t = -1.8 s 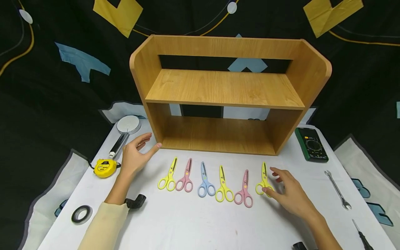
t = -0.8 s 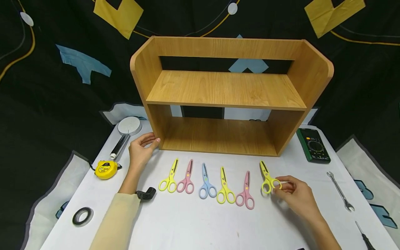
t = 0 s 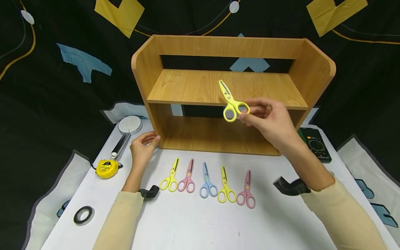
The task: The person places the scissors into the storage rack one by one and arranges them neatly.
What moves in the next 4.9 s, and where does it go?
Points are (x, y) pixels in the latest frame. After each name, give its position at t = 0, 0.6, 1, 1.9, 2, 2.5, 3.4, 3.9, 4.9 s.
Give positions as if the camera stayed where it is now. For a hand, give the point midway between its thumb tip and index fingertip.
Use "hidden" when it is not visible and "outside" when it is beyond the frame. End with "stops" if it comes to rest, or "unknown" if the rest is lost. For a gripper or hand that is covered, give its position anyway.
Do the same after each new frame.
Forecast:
yellow scissors: (231, 102) (179, 83) (170, 87) stops
pink scissors: (247, 191) (247, 191) (247, 191) (247, 191) (247, 191) (247, 191) (248, 189) (248, 167) (198, 85)
right hand: (236, 110) (180, 85) (169, 93) (228, 125) (239, 139) (245, 185) (245, 198) (250, 175) (196, 88)

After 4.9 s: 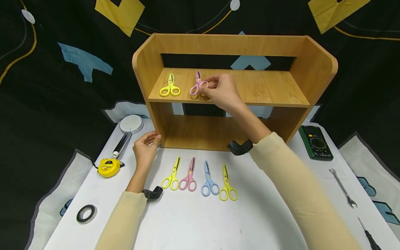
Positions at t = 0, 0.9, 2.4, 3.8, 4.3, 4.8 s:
pink scissors: (199, 84) (191, 86) stops
yellow scissors: (227, 185) (227, 185) (227, 185) (228, 86) (213, 85) (212, 86)
right hand: (197, 86) (212, 100) (227, 194) (229, 91) (213, 88) (216, 91)

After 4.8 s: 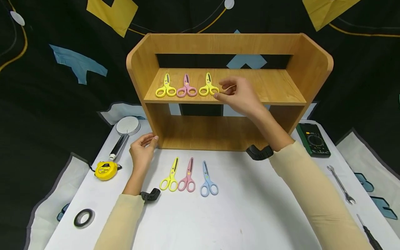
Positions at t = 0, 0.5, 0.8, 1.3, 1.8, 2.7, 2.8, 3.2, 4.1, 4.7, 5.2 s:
blue scissors: (208, 181) (208, 181) (208, 181) (208, 181) (207, 181) (223, 160) (229, 143) (238, 95) (230, 85) stops
right hand: (212, 91) (222, 147) (217, 172) (210, 185) (207, 188) (225, 166) (232, 151) (239, 102) (229, 91) (233, 109) (205, 164)

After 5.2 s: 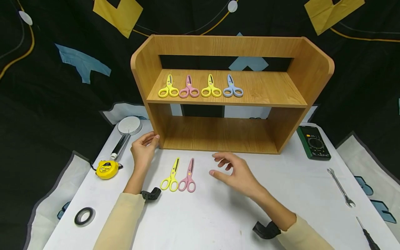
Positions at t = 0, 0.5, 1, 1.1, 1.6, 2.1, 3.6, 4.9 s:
pink scissors: (189, 177) (189, 177) (189, 177) (189, 177) (194, 175) (214, 158) (254, 87) (253, 87)
right hand: (207, 164) (190, 182) (185, 185) (185, 185) (192, 180) (216, 164) (251, 93) (192, 169)

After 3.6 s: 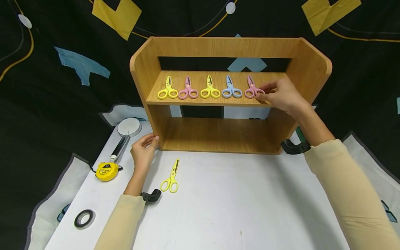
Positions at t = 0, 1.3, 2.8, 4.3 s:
yellow scissors: (173, 177) (173, 177) (172, 176) (269, 91)
right hand: (250, 93) (192, 170) (172, 184) (270, 98)

